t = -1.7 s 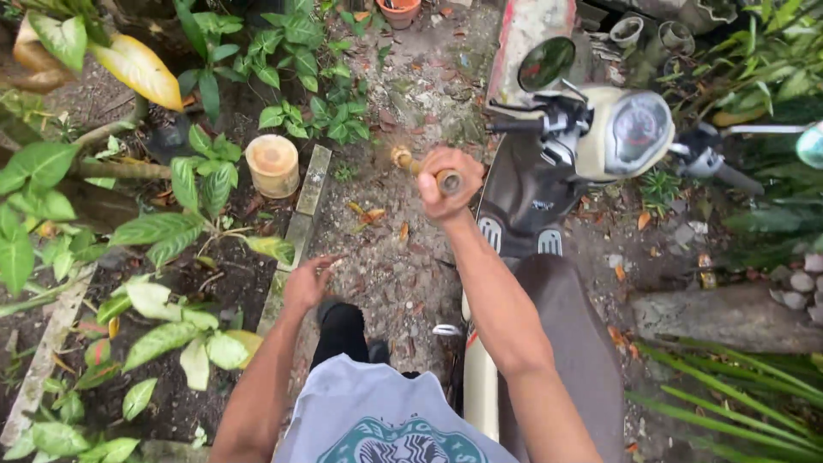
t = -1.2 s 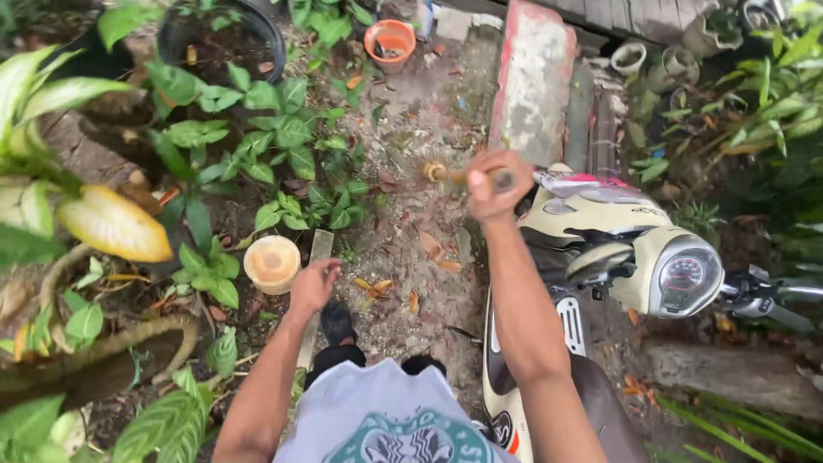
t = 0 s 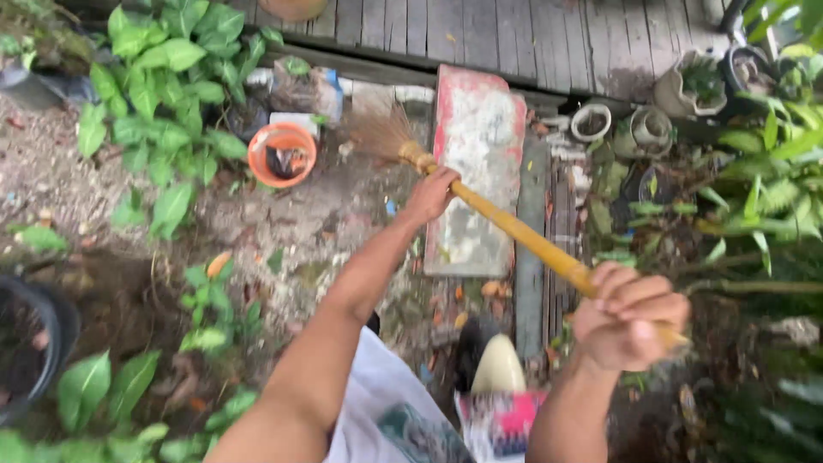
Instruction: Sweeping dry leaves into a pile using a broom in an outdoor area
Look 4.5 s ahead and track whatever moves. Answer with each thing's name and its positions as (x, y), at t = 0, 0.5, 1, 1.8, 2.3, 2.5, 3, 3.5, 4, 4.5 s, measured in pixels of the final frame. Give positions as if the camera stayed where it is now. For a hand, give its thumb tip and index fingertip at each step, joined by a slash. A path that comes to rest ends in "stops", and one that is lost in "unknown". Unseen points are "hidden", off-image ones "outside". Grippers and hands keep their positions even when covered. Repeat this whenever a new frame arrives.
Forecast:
bamboo-handled stick broom: (478, 203) (493, 158) (501, 105) (458, 180) (400, 148) (415, 167) (382, 154) (362, 12) (284, 64) (270, 60)
left hand: (454, 195)/(459, 189) (475, 178)/(475, 176) (483, 131)/(483, 137) (440, 199)/(438, 192) (394, 157)/(387, 154) (405, 184)/(401, 178) (370, 170)/(366, 166) (348, 53)/(342, 55) (287, 95)/(280, 87) (275, 83)/(268, 76)
right hand: (627, 325)/(625, 327) (694, 94)/(689, 103) (633, 59)/(642, 65) (551, 68)/(556, 71) (486, 94)/(492, 99) (498, 72)/(499, 78) (458, 78)/(464, 86) outside outside outside

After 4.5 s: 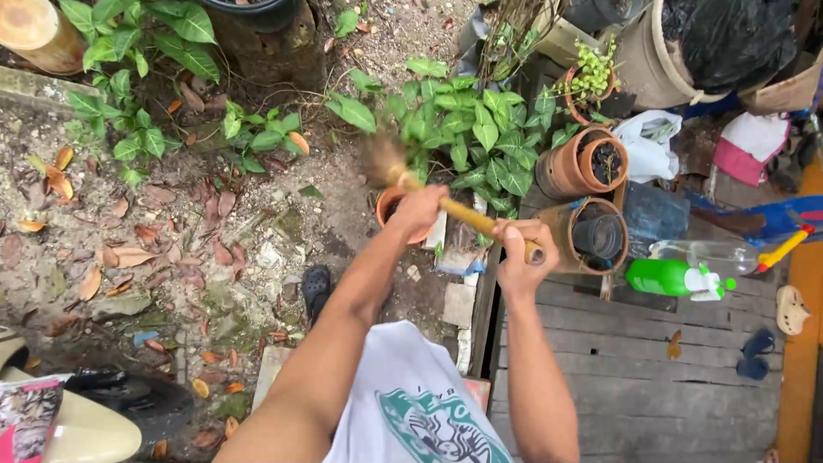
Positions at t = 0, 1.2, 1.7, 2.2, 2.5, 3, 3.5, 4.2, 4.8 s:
bamboo-handled stick broom: (447, 205) (442, 207) (442, 220) (346, 239) (386, 242) (310, 240) (373, 239) (217, 208) (27, 182)
left hand: (442, 209)/(449, 204) (439, 220)/(446, 209) (440, 225)/(445, 221) (347, 242)/(356, 231) (392, 242)/(396, 226) (312, 230)/(312, 222) (375, 229)/(372, 218) (259, 200)/(249, 191) (110, 167)/(102, 161)
right hand: (515, 228)/(515, 247) (506, 231)/(502, 253) (585, 299)/(585, 310) (457, 292)/(463, 293) (529, 316)/(540, 325) (391, 275)/(398, 282) (414, 254)/(423, 258) (170, 178)/(189, 191) outside

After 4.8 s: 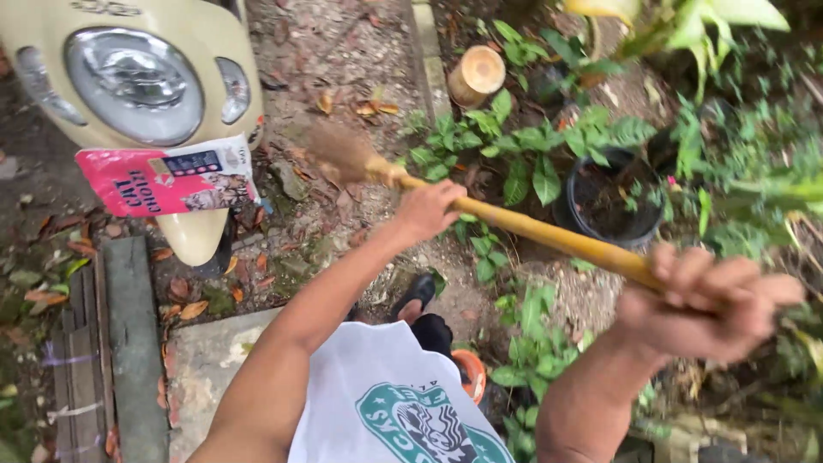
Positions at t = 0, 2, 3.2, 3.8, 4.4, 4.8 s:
bamboo-handled stick broom: (468, 206) (513, 116) (444, 219) (432, 205) (400, 252) (337, 274)
left hand: (462, 209)/(464, 203) (488, 131)/(493, 115) (435, 225)/(438, 211) (417, 202)/(415, 198) (388, 257)/(378, 246) (370, 254)/(361, 249)
right hand: (741, 286)/(718, 303) (731, 35)/(721, 64) (597, 23)/(590, 48) (564, 123)/(573, 135) (526, 87)/(531, 108) (417, 199)/(427, 204)

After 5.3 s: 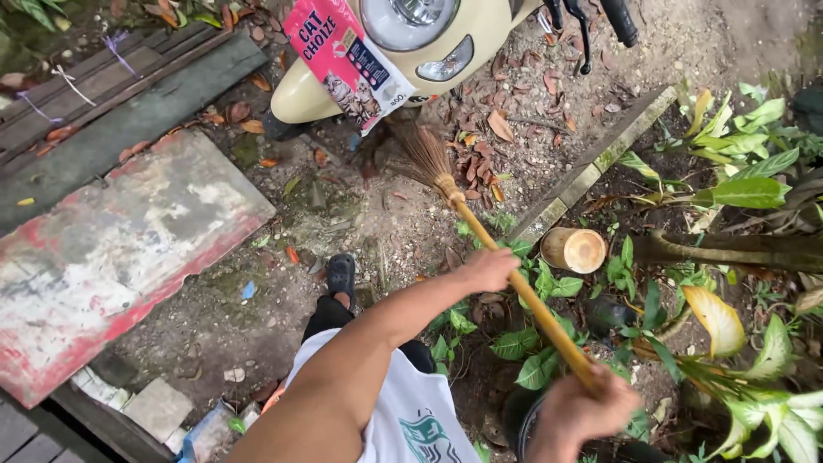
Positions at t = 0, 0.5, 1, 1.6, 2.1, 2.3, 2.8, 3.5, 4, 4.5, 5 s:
bamboo-handled stick broom: (502, 261) (417, 260) (552, 240) (499, 257) (599, 270) (548, 255) (596, 212) (559, 192) (536, 173) (587, 194) (657, 229)
left hand: (502, 281)/(507, 279) (427, 268)/(431, 270) (534, 243)/(540, 244) (486, 261)/(495, 259) (577, 273)/(587, 267) (525, 259)/(533, 257) (570, 222)/(584, 217) (556, 209)/(552, 207) (515, 196)/(517, 186) (565, 203)/(571, 206) (626, 241)/(642, 242)
right hand: (606, 379)/(607, 393) (586, 284)/(587, 294) (659, 315)/(643, 333) (615, 305)/(623, 327) (822, 376)/(800, 392) (750, 300)/(739, 321) (696, 281)/(687, 297) (773, 205)/(768, 223) (687, 183)/(687, 194) (700, 257)/(693, 265) outside

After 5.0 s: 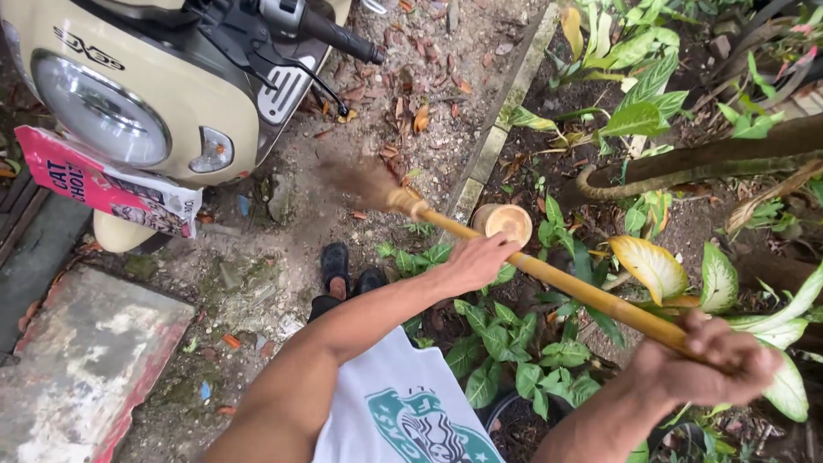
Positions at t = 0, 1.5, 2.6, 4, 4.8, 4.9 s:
bamboo-handled stick broom: (504, 252) (471, 174) (579, 3) outside outside outside
left hand: (495, 259)/(513, 252) (468, 183)/(479, 173) (558, 43)/(563, 26) outside outside/(463, 2) outside
right hand: (755, 352)/(721, 358) (583, 262)/(570, 277) outside outside outside outside

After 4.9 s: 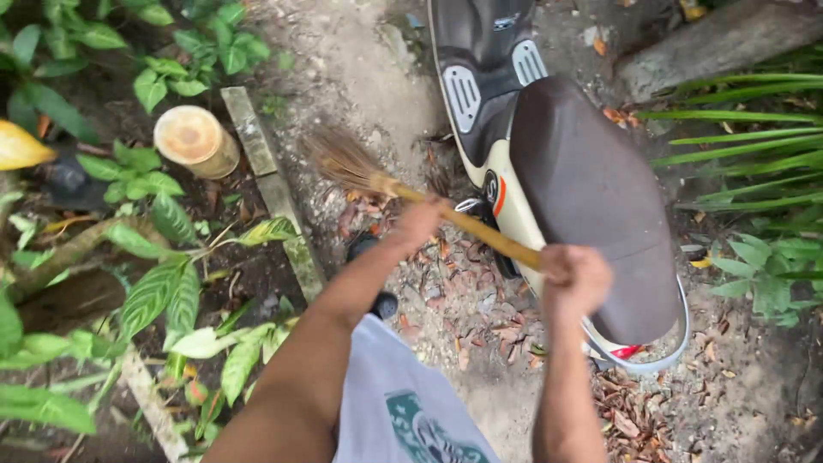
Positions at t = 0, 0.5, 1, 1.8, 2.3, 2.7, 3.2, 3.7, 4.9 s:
bamboo-handled stick broom: (440, 210) (461, 180) (451, 251) (478, 304) (538, 403) (485, 350) (477, 350) outside outside
left hand: (436, 217)/(436, 215) (458, 196)/(469, 188) (441, 247)/(457, 237) (456, 293)/(474, 287) (519, 395)/(532, 398) (467, 341)/(479, 340) (470, 366)/(465, 364) outside outside
right hand: (568, 249)/(573, 270) (730, 304)/(693, 320) (590, 321)/(585, 346) (597, 447)/(585, 454) outside outside outside outside outside

